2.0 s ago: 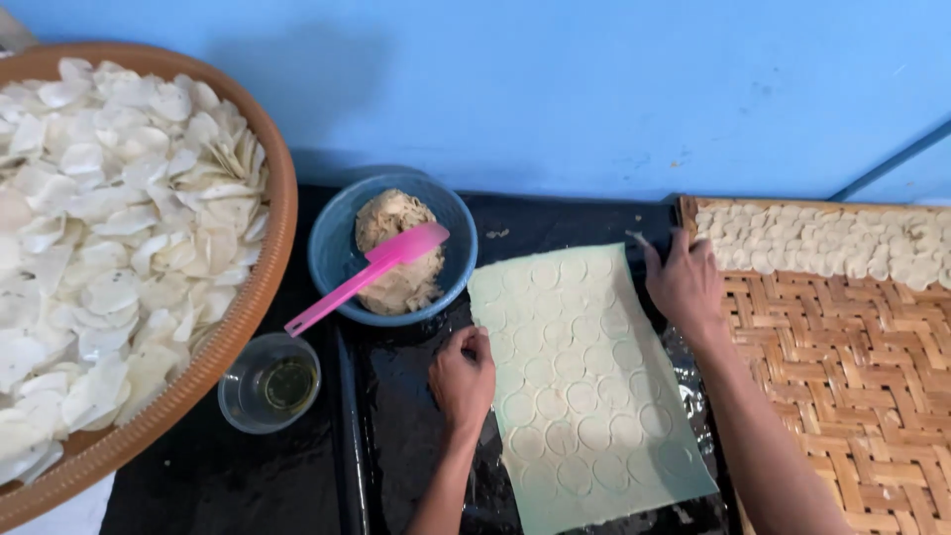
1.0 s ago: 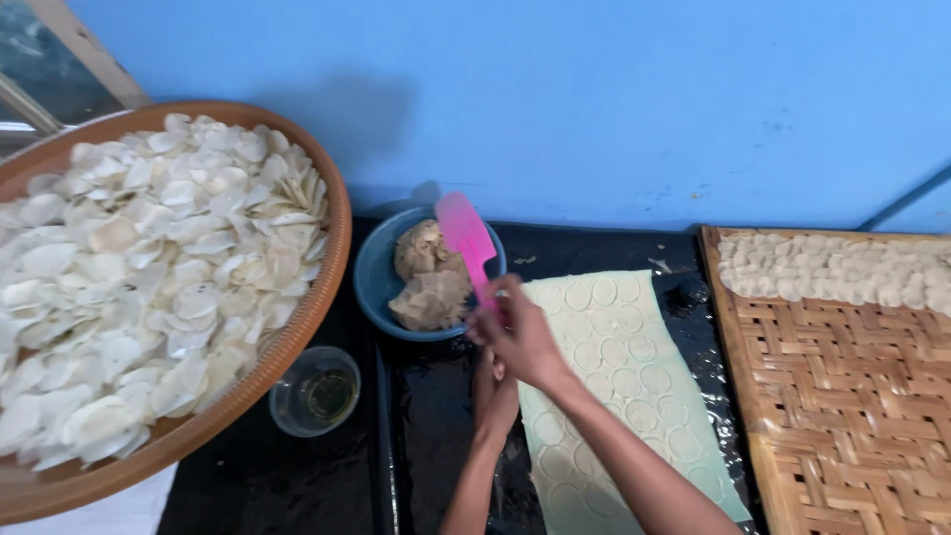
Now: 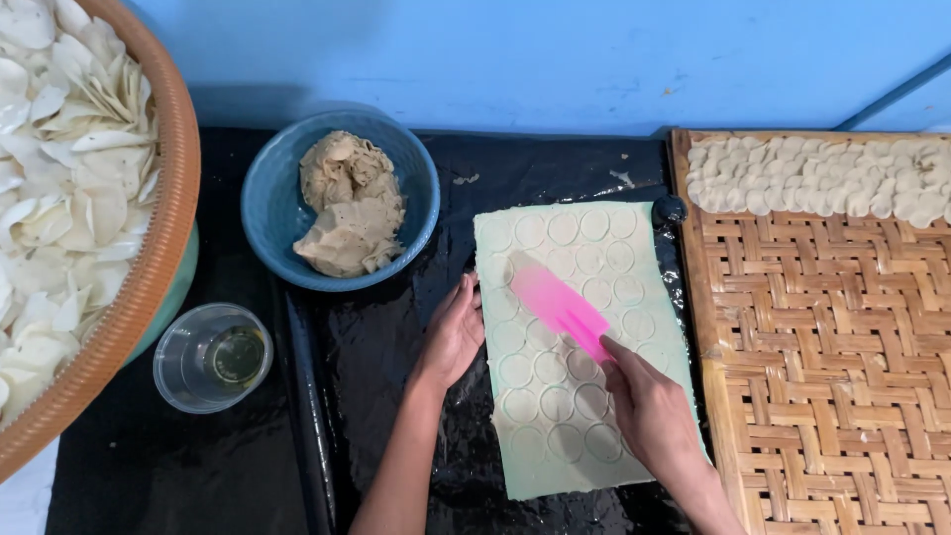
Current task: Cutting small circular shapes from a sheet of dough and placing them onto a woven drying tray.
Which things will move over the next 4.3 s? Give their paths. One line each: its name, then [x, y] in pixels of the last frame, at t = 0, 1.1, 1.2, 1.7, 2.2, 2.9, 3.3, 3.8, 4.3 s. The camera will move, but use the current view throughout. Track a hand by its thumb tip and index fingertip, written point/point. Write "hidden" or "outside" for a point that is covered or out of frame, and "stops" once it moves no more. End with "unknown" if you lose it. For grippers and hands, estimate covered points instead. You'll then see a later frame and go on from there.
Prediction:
pink plastic spatula: [572, 315] [572, 321] [567, 321] [559, 331] [641, 311] [737, 253] [747, 252] [755, 250] [581, 292]
small dough circle: [502, 305] [502, 305] [502, 305] [504, 304] [602, 268] [704, 209] [697, 214] stops
left hand: [463, 277]/[496, 264] [469, 280]/[501, 261] [472, 280]/[503, 258] [464, 281]/[496, 264] [493, 316]/[492, 274] [491, 310]/[497, 276] [492, 308]/[498, 276] [493, 313]/[500, 274] [494, 316]/[498, 269]
right hand: [611, 370]/[606, 338] [607, 368]/[604, 342] [605, 367]/[601, 341] [601, 365]/[596, 350] [676, 362]/[663, 350] [758, 291]/[761, 281] [761, 292]/[774, 273] [759, 307]/[784, 270] [610, 347]/[612, 314]

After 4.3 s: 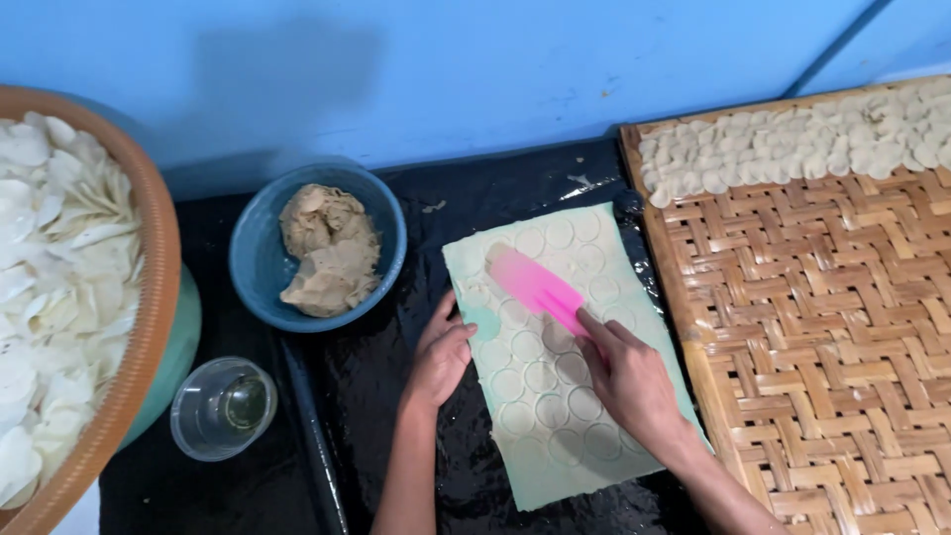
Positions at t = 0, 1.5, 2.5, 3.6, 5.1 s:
pink plastic spatula: [551, 294] [455, 243] [371, 208] [531, 312] [569, 319]
small dough circle: hidden hidden hidden [466, 297] [514, 293]
left hand: [471, 328]/[471, 283] [470, 332]/[471, 286] [467, 330]/[466, 284] [468, 336]/[468, 287] [433, 292]/[476, 279]
right hand: [581, 344]/[581, 312] [473, 290]/[485, 285] [396, 250]/[403, 230] [560, 353]/[562, 325] [607, 366]/[599, 347]

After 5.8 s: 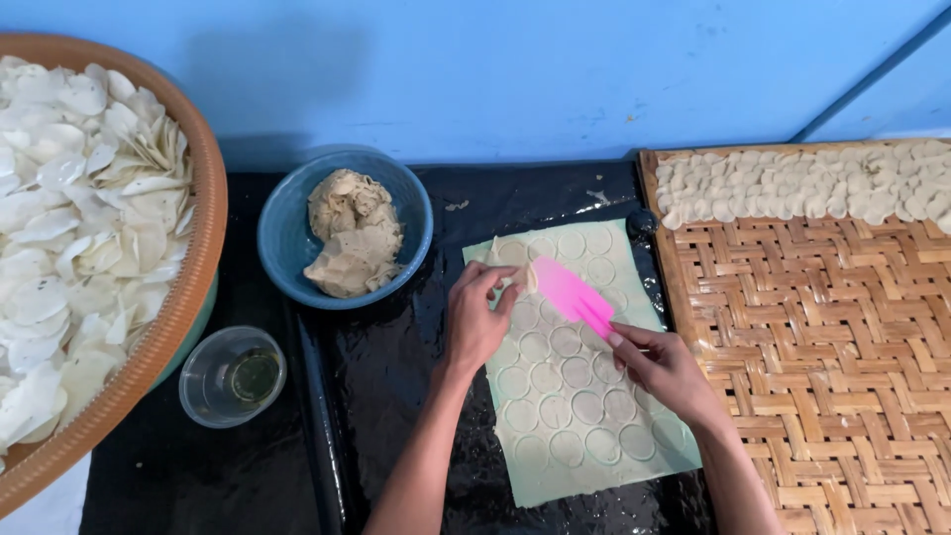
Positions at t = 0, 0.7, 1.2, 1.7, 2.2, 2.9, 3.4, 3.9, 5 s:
pink plastic spatula: [580, 300] [613, 298] [674, 303] [736, 260] [744, 255] [607, 296] [591, 305] [591, 309] [580, 312]
small dough circle: [530, 276] [566, 267] [630, 268] [699, 221] stops
left hand: [519, 289]/[517, 267] [428, 228]/[431, 215] [385, 226]/[377, 230] [487, 273]/[473, 287] [482, 288]/[476, 276] [479, 297]/[489, 276] stops
right hand: [613, 342]/[603, 330] [642, 342]/[633, 328] [700, 352]/[690, 338] [745, 292]/[755, 285] [749, 286]/[755, 281] [634, 346]/[639, 322] [617, 349]/[621, 325] [615, 350]/[617, 328] [604, 350]/[611, 334]

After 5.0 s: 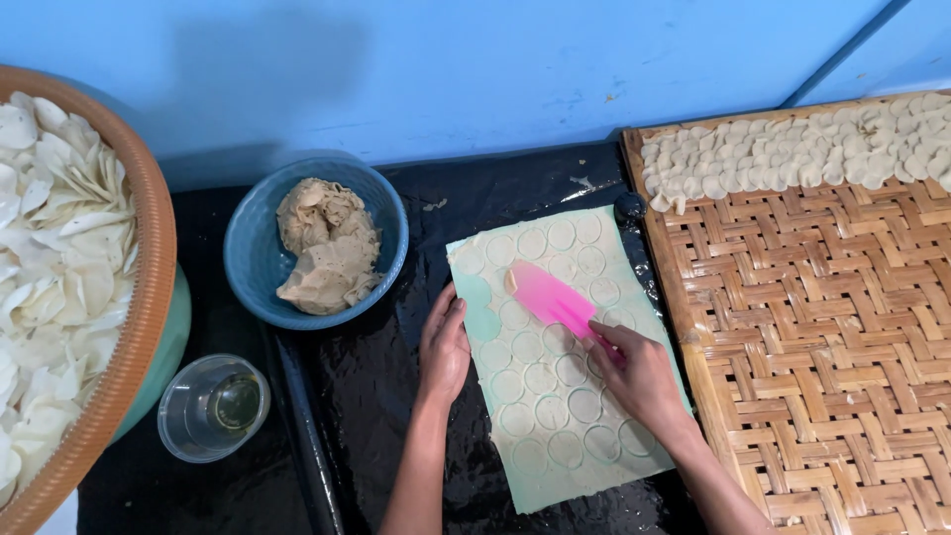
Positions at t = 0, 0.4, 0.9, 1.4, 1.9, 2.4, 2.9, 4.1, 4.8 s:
pink plastic spatula: [562, 305] [557, 303] [564, 298] [558, 313] [562, 308] [569, 307] [574, 305] [735, 237] [709, 236]
small dough circle: [511, 279] [505, 281] [513, 273] [503, 297] [504, 293] [513, 290] [528, 278] [700, 205] hidden
left hand: [460, 301]/[469, 275] [461, 301]/[468, 275] [479, 303]/[448, 259] [488, 298]/[488, 284] [499, 311]/[487, 301] [485, 298]/[483, 303] [481, 293]/[478, 297] [482, 297]/[479, 296] [455, 291]/[459, 274]
right hand: [588, 342]/[595, 325] [585, 345]/[590, 329] [594, 344]/[590, 327] [594, 350]/[590, 333] [601, 346]/[591, 330] [605, 347]/[596, 330] [611, 347]/[605, 332] [749, 272]/[757, 265] [722, 291]/[730, 271]

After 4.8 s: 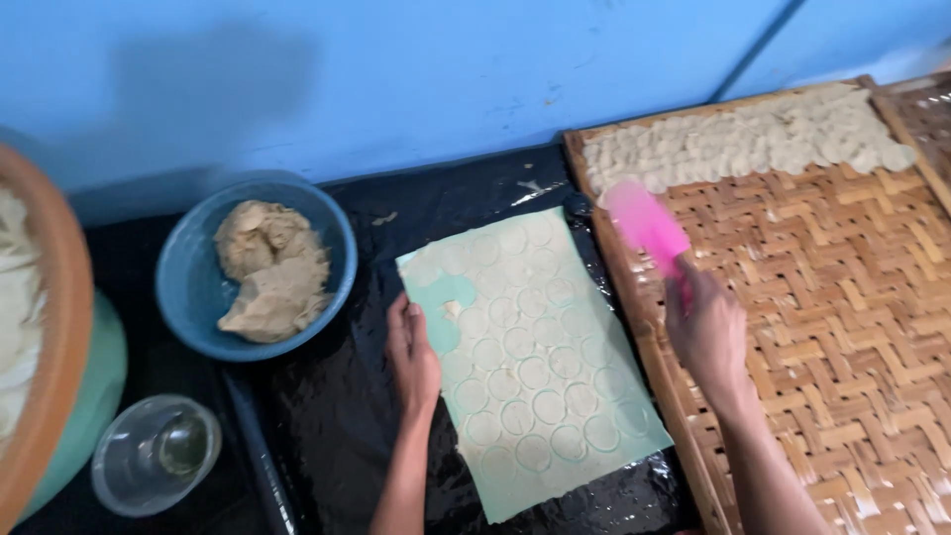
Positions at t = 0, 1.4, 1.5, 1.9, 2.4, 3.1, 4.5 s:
pink plastic spatula: [654, 232] [485, 285] [485, 280] [480, 288] [494, 307] [508, 326] [698, 228]
small dough circle: [425, 270] [425, 270] [425, 270] [425, 271] [439, 295] [451, 320] [662, 199]
left hand: [413, 308]/[416, 291] [411, 312]/[413, 290] [411, 312]/[415, 289] [406, 312]/[413, 287] [404, 313]/[412, 288] [441, 301]/[447, 303] [417, 303]/[402, 274]
right hand: [671, 284]/[677, 264] [514, 320]/[513, 298] [515, 315]/[514, 293] [513, 321]/[512, 304] [535, 336]/[530, 319] [555, 352]/[547, 328] [715, 263]/[720, 253]

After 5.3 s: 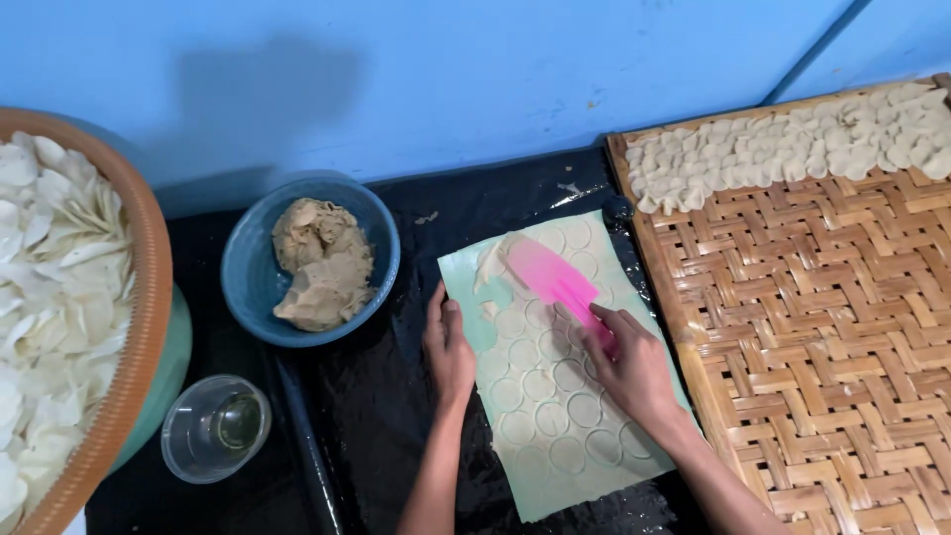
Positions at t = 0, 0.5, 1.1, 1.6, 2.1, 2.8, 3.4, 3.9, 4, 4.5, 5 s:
pink plastic spatula: [563, 285] [455, 270] [554, 166] [471, 233] [473, 228] [473, 222] [576, 157] [501, 220] [499, 220] [570, 161] [604, 165]
small dough scrap: [489, 265] [493, 253] [541, 211] hidden hidden hidden [561, 194] [563, 193] [563, 193] [564, 193] [582, 207]
right hand: [586, 329]/[590, 306] [490, 292]/[486, 271] [544, 211]/[550, 200] [512, 253]/[503, 232] [512, 249]/[513, 230] [516, 246]/[515, 224] [566, 197]/[574, 194] [537, 245]/[537, 224] [542, 242]/[538, 224] [568, 199]/[577, 205] [593, 205]/[602, 196]

